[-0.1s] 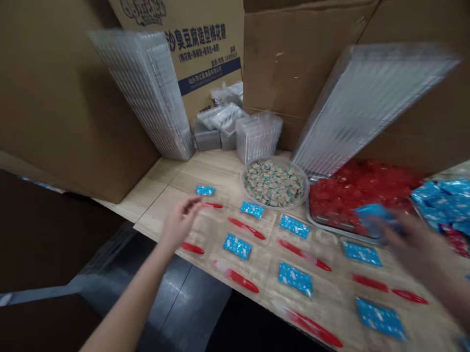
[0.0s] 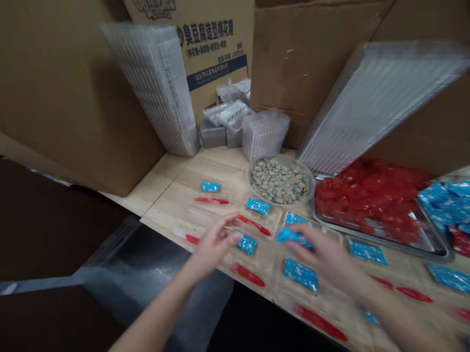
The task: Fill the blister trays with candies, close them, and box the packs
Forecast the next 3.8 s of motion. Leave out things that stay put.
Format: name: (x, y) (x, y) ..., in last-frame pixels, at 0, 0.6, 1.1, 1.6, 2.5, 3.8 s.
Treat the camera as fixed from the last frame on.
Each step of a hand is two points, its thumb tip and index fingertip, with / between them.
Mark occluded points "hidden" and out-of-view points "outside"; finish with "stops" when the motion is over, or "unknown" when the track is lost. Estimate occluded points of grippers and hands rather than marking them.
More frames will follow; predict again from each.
blue candy packet: (292, 238) (199, 220) stops
left hand: (231, 229)/(234, 217) (193, 219)/(193, 215) (256, 246)/(261, 236) (251, 175)/(252, 166) (250, 178)/(253, 167) (295, 180)/(292, 178)
right hand: (297, 240)/(293, 234) (285, 265)/(275, 258) (370, 252)/(359, 246) (292, 176)/(288, 177) (274, 185)/(274, 175) (301, 181)/(298, 179)

